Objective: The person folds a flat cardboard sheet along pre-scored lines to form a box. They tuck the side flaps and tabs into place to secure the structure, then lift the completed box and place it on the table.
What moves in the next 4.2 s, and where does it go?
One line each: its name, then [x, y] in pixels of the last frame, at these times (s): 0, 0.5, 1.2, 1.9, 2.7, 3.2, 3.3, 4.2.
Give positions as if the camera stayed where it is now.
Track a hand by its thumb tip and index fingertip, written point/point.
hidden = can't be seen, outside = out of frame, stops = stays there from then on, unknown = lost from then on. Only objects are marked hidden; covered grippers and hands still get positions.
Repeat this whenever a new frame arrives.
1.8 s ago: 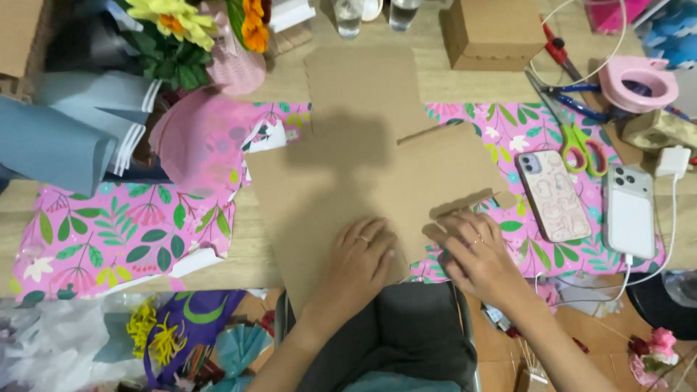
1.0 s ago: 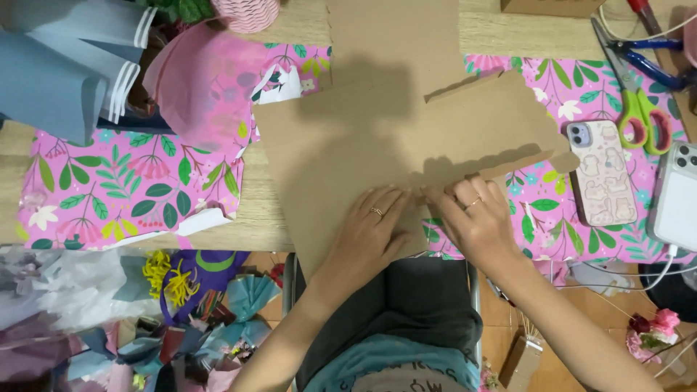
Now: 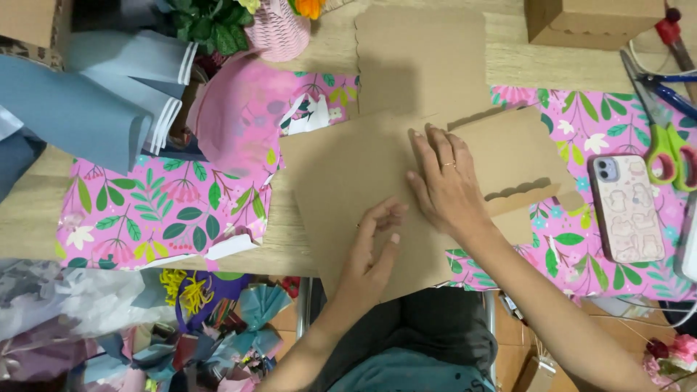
brown cardboard box blank with scalloped lid: [408, 191] [405, 190] [407, 190] [401, 188] [406, 192] [433, 207] [431, 199] [449, 181]
left hand: [395, 239]/[395, 199] [394, 207]/[380, 172] [394, 207]/[381, 168] [392, 203]/[379, 167] [390, 205]/[376, 170] [396, 222]/[398, 184] [398, 228]/[387, 182] [448, 267]/[431, 224]
right hand: [411, 171]/[417, 134] [411, 136]/[392, 126] [424, 123]/[397, 101] [435, 162]/[405, 138] [473, 152]/[437, 128] [535, 274]/[520, 277] [509, 283]/[497, 289] [516, 205]/[543, 157]

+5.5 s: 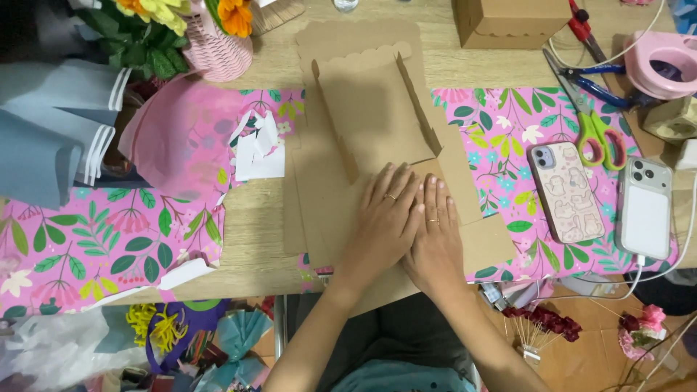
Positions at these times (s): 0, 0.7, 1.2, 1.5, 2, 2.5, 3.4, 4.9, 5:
brown cardboard box blank with scalloped lid: [392, 174] [393, 171] [397, 179] [388, 184] [391, 195] [404, 196] [413, 180] [407, 163] [405, 161]
left hand: [423, 207]/[422, 180] [414, 213]/[415, 184] [409, 239]/[420, 225] [296, 311]/[315, 301] [347, 305]/[349, 292] [361, 265]/[336, 246] [392, 278]/[357, 218] [418, 204]/[402, 170] [420, 205]/[401, 172]
right hand: [406, 229]/[421, 188] [457, 159]/[460, 192] [447, 158]/[457, 187] [465, 182]/[453, 219] [417, 237]/[417, 208] [445, 228]/[462, 187] [408, 236]/[407, 204] [415, 194]/[417, 167] [416, 196]/[420, 166]

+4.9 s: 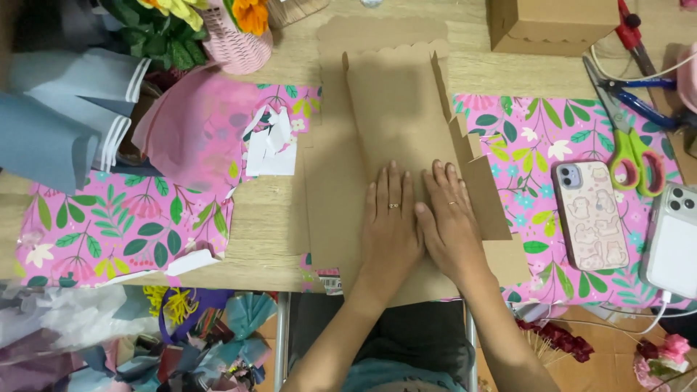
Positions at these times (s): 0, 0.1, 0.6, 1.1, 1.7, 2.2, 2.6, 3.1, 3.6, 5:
brown cardboard box blank with scalloped lid: [414, 169] [412, 167] [416, 186] [410, 195] [424, 183] [428, 180] [426, 178] [420, 198] [416, 196] [415, 188]
left hand: [422, 212]/[408, 176] [423, 213]/[407, 177] [422, 223]/[405, 180] [317, 231]/[337, 197] [423, 269]/[408, 224] [419, 269]/[407, 223] [419, 270]/[409, 224] [364, 237]/[381, 219] [366, 238]/[383, 227] [376, 289]/[381, 249]
right hand: [418, 202]/[425, 174] [420, 204]/[427, 173] [494, 218]/[527, 186] [484, 278]/[514, 254] [508, 261]/[552, 238] [490, 272]/[489, 256] [434, 276]/[457, 237] [409, 309]/[446, 245] [375, 300]/[379, 288] [535, 298]/[561, 274]

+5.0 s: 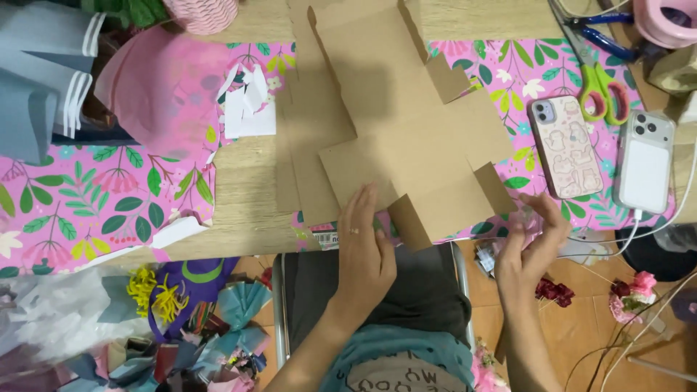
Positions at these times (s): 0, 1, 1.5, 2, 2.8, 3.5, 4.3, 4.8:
brown cardboard box blank with scalloped lid: [403, 125] [368, 85] [370, 85] [381, 82] [392, 81] [390, 80] [383, 83] [378, 86]
left hand: [374, 232]/[375, 190] [345, 165]/[352, 163] [422, 204]/[425, 168] [406, 187]/[402, 174] [403, 169]/[401, 162] [410, 177]/[410, 169] [401, 175]/[406, 166] [405, 176]/[404, 173]
right hand: [523, 222]/[546, 194] [492, 157]/[477, 146] [458, 147]/[453, 148] [442, 157]/[440, 157] [423, 169]/[421, 178] [411, 170]/[407, 179] [405, 172]/[403, 177] [419, 163]/[413, 175]

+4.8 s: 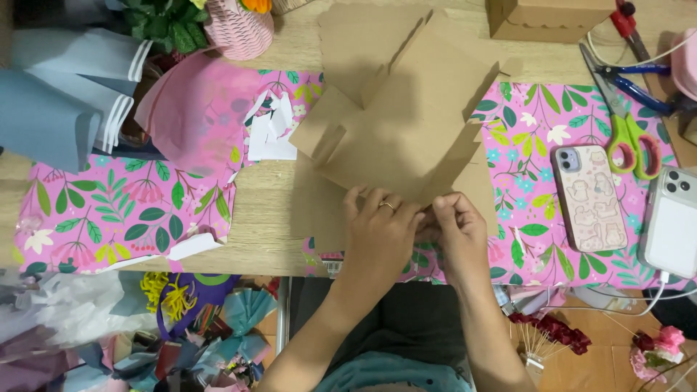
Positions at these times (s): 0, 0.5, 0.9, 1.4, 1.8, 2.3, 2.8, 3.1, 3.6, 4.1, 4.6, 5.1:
brown cardboard box blank with scalloped lid: [401, 122] [450, 137] [450, 134] [447, 138] [445, 142] [440, 148] [434, 148] [435, 143] [441, 140] [438, 141] [419, 144] [429, 151]
left hand: [420, 213]/[419, 209] [334, 199]/[341, 178] [383, 196]/[384, 214] [414, 212]/[412, 237] [414, 216]/[417, 234] [408, 217]/[407, 239] [407, 218]/[401, 245] [404, 213]/[400, 244] [412, 219]/[411, 234] [408, 222]/[409, 228] [404, 215]/[383, 226] [402, 155]/[373, 149]
right hand: [435, 199]/[428, 210] [559, 195]/[564, 193] [431, 229]/[439, 225] [434, 235]/[436, 226] [431, 240]/[435, 220] [426, 245]/[429, 225] [422, 242]/[419, 226] [422, 237]/[418, 224] [422, 235]/[416, 226] [422, 235]/[416, 228] [393, 269]/[391, 243] [534, 165]/[510, 159]

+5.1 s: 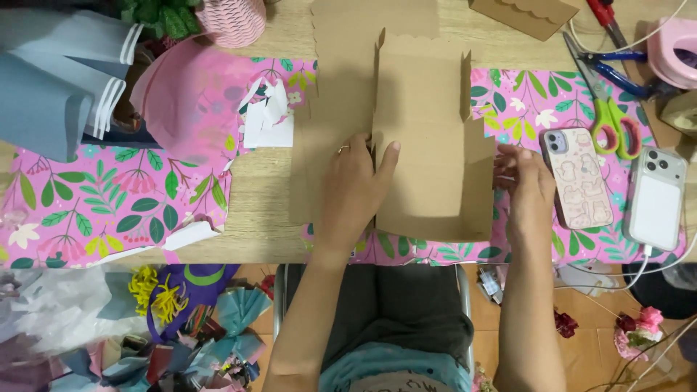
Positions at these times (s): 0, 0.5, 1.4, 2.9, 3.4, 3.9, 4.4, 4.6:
brown cardboard box blank with scalloped lid: [425, 142] [424, 139] [439, 131] [451, 157] [440, 168] [444, 161] [421, 122] [419, 103]
left hand: [399, 145]/[368, 142] [383, 150]/[378, 114] [389, 143]/[379, 150] [398, 142]/[395, 162] [403, 141]/[385, 127] [403, 135]/[384, 132] [380, 82]/[363, 75] [377, 67]/[371, 52]
right hand: [525, 153]/[501, 149] [497, 139]/[476, 131] [505, 142]/[487, 166] [513, 158]/[501, 186] [504, 146]/[493, 147] [510, 195]/[497, 191] [484, 143]/[471, 143] [464, 130]/[460, 138]

